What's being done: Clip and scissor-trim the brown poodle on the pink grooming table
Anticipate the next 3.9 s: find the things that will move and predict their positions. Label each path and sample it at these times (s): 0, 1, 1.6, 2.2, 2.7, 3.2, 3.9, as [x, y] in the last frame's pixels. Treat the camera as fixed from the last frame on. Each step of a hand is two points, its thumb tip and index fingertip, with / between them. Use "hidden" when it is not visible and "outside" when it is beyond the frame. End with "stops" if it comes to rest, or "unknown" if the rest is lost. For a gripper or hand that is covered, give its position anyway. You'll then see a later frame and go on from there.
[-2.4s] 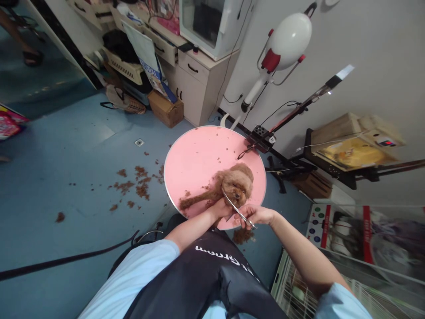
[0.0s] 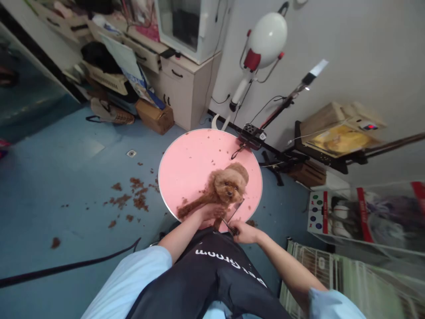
curved metal grooming scissors: [230, 220] [222, 215] [213, 204] [213, 200] [212, 200] [215, 203] [216, 210]
brown poodle: [228, 186] [237, 189] stops
left hand: [223, 203]/[224, 208] [233, 189]/[234, 192] [233, 195]/[233, 197] unknown
right hand: [233, 237]/[233, 234] [218, 215]/[214, 212] [205, 198]/[208, 198] [205, 192]/[207, 193] [203, 192]/[206, 193] [205, 199]/[207, 199] [205, 207]/[210, 206]

